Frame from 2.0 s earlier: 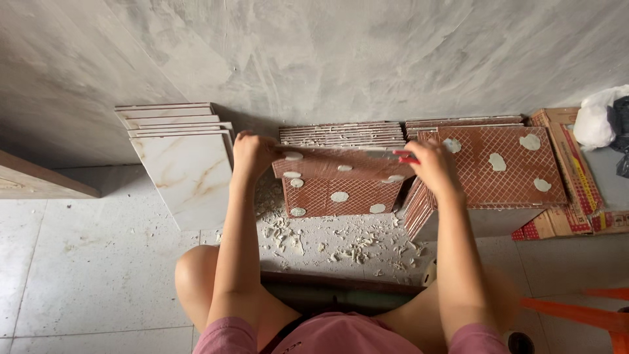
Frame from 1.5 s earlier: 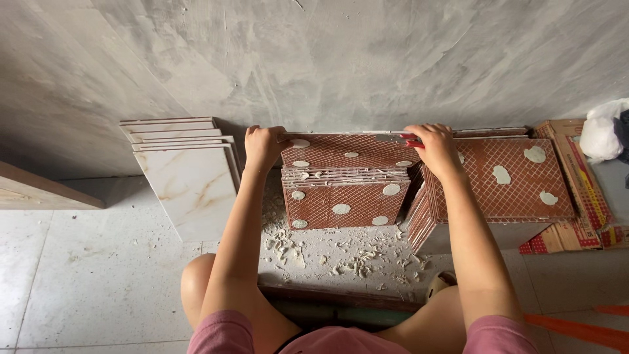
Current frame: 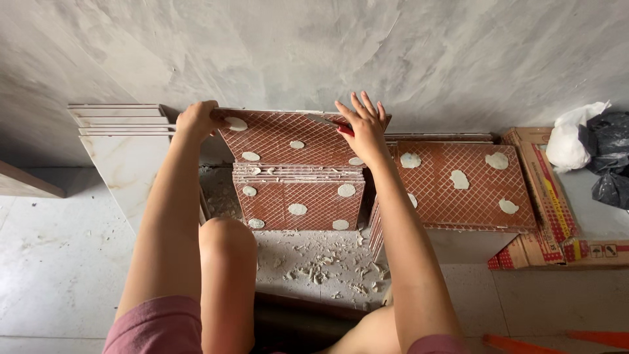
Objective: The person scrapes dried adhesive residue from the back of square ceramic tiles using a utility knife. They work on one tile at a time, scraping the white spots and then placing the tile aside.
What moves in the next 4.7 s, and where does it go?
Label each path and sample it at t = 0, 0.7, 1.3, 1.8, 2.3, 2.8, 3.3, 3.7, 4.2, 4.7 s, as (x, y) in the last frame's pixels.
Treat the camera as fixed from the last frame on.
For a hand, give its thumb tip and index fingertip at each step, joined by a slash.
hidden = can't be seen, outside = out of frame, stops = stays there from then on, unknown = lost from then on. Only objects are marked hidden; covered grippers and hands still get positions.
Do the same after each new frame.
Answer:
brown-backed ceramic tile with white adhesive spots: (297, 139) (289, 138) (275, 125) (280, 127) (284, 123) (282, 130) stops
red-handled utility knife: (339, 127) (336, 120) (334, 105) (301, 134) (273, 124) (247, 137) (244, 142) (239, 143) (241, 137) (246, 149)
left hand: (228, 126)/(217, 121) (236, 118)/(223, 111) (203, 108)/(216, 109) (210, 117)/(218, 121) (213, 126)/(221, 132) (220, 133)/(224, 137) stops
right hand: (336, 130)/(335, 104) (334, 120)/(334, 98) (322, 102)/(329, 77) (303, 127)/(308, 109) (269, 135)/(275, 136) (244, 141)/(262, 138) (240, 145)/(262, 147) (234, 148)/(249, 152) (239, 140)/(245, 147) (242, 155)/(248, 162)

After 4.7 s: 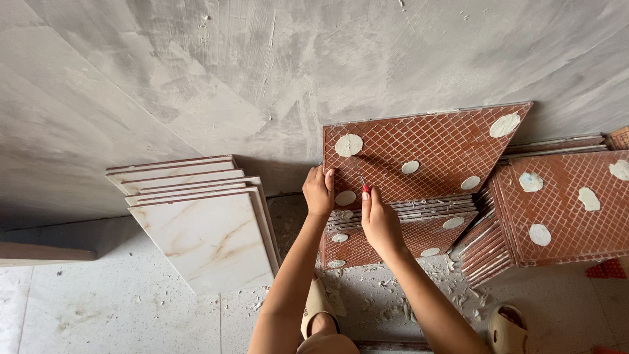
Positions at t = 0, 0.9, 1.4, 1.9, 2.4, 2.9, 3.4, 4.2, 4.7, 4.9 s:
red-handled utility knife: (365, 185) (364, 173) (369, 175) (374, 174) (391, 167) (385, 150) (380, 145) (387, 171) (356, 174) (360, 169)
left hand: (331, 168)/(329, 169) (330, 169)/(328, 170) (330, 169)/(328, 170) (329, 170)/(326, 171) (348, 188)/(313, 171) (357, 203)/(314, 174) stops
right hand: (366, 195)/(366, 199) (365, 183)/(363, 188) (375, 175)/(363, 189) (375, 177)/(375, 184) (391, 177)/(398, 173) (385, 159)/(398, 163) (384, 158)/(399, 162) (386, 187)/(394, 189) (357, 181)/(371, 179) (363, 175)/(379, 176)

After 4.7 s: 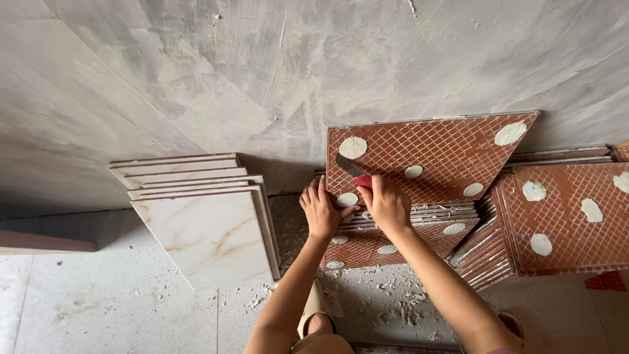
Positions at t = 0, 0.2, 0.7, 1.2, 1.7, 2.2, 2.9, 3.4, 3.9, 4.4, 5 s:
red-handled utility knife: (361, 177) (364, 171) (370, 173) (369, 174) (373, 181) (367, 182) (360, 179) (364, 181) (363, 180) (359, 176) (366, 185)
right hand: (361, 184)/(375, 182) (367, 178)/(383, 180) (374, 181)/(388, 183) (372, 180)/(387, 183) (372, 190)/(386, 192) (367, 189)/(378, 193) (355, 187)/(366, 193) (362, 191)/(370, 195) (361, 190)/(370, 194) (356, 183)/(365, 187) (363, 192)/(373, 196)

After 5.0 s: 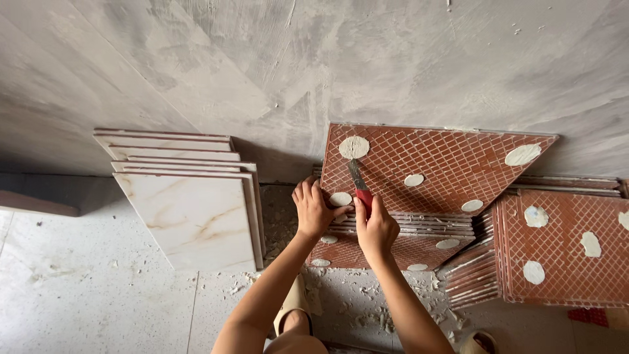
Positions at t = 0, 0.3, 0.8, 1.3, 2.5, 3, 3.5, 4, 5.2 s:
right hand: (357, 195)/(367, 200) (357, 188)/(367, 195) (364, 196)/(375, 202) (361, 188)/(373, 195) (363, 189)/(374, 196) (361, 186)/(372, 193) (366, 192)/(378, 199) stops

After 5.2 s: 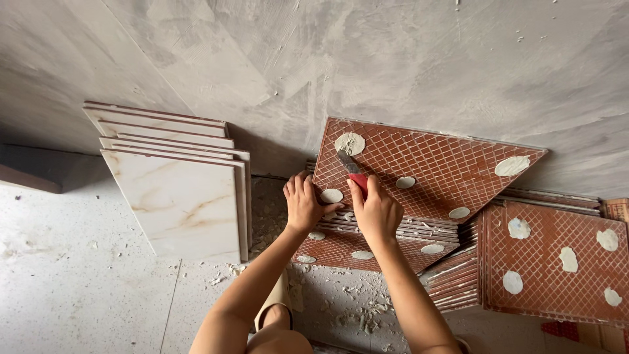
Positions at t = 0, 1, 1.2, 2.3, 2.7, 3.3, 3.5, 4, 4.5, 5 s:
red-handled utility knife: (356, 174) (347, 172) (361, 176) (383, 171) (378, 166) (382, 160) (382, 161) (386, 158) (379, 151) (381, 156)
right hand: (353, 181)/(368, 188) (343, 178)/(358, 183) (356, 185)/(369, 187) (384, 177)/(390, 187) (374, 170)/(380, 178) (375, 165)/(385, 174) (378, 165)/(390, 173) (384, 163)/(397, 172) (377, 157)/(391, 165) (379, 160)/(392, 171)

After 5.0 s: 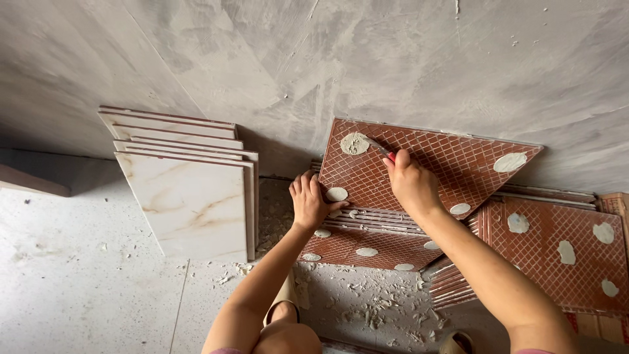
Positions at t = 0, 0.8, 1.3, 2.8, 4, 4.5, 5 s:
red-handled utility knife: (387, 154) (379, 162) (378, 174) (407, 207) (373, 181) stops
left hand: (346, 202)/(313, 173) (347, 201)/(314, 173) (348, 202)/(315, 174) (326, 150)/(327, 161) (344, 153)/(336, 159) (344, 155)/(340, 157) (344, 155)/(342, 153)
right hand: (385, 158)/(397, 169) (377, 168)/(384, 176) (373, 178)/(380, 185) (410, 215)/(405, 214) (371, 188)/(382, 180) (372, 185)/(384, 178) (364, 183)/(374, 177)

